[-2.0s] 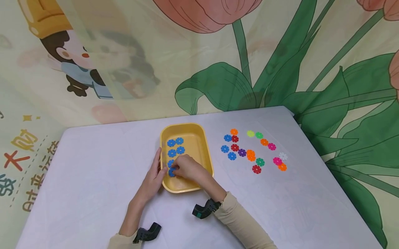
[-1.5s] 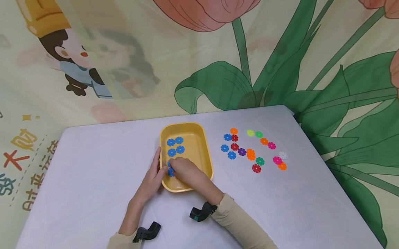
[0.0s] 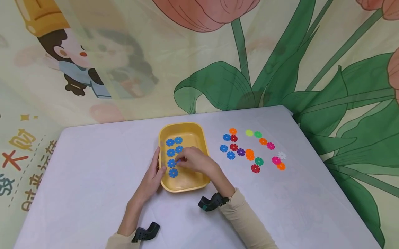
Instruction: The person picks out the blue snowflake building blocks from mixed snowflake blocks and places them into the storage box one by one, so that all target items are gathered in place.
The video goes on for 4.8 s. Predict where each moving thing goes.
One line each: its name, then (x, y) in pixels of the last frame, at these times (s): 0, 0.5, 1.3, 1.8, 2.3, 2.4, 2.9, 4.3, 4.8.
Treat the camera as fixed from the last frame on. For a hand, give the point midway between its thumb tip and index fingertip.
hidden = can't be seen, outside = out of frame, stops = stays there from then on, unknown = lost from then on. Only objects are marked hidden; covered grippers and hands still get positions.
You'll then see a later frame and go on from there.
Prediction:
right hand: (175, 164) (216, 134) (221, 145) (222, 146) (222, 148) stops

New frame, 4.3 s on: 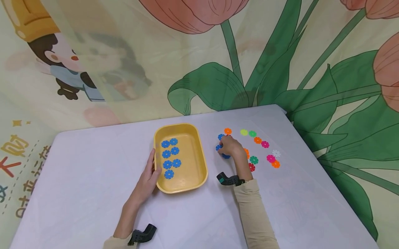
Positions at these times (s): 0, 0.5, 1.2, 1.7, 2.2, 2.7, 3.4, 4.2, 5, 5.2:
blue snowflake block: (219, 148) (219, 148) (219, 148) (219, 148) (218, 144) (203, 131) (176, 151) (179, 170) stops
right hand: (218, 149) (218, 150) (218, 150) (218, 149) (215, 146) (201, 133) (175, 154) (175, 173) stops

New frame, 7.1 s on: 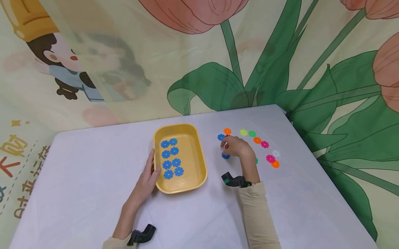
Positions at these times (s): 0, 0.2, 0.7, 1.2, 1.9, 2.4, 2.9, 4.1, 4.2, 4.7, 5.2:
blue snowflake block: (226, 156) (226, 156) (225, 155) (225, 154) (209, 135) (197, 135) (193, 141) (170, 171) (169, 177) (170, 183) (168, 185)
right hand: (221, 152) (222, 153) (223, 155) (224, 157) (207, 135) (197, 134) (193, 141) (169, 173) (167, 178) (166, 185) (166, 188)

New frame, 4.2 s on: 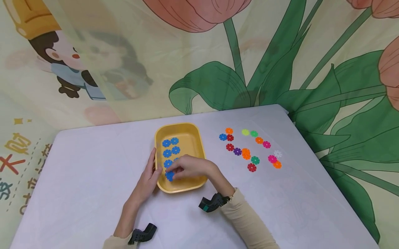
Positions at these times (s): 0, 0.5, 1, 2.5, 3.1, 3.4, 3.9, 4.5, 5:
blue snowflake block: (170, 176) (171, 182) (169, 184) (172, 186) stops
blue snowflake block: (223, 137) (223, 137) (223, 137) hidden (223, 137) (223, 137) (223, 138) (220, 135) (185, 158)
right hand: (168, 178) (167, 184) (167, 187) (199, 142) (218, 136) (219, 136) (221, 138) (217, 137) (183, 159)

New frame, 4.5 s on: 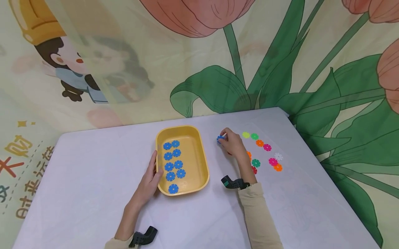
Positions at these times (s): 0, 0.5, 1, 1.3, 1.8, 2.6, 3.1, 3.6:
blue snowflake block: (221, 138) (185, 160) (181, 173) (182, 180) (183, 183) stops
right hand: (217, 139) (184, 161) (180, 177) (180, 183) (181, 185) (181, 186) (183, 188) (182, 184)

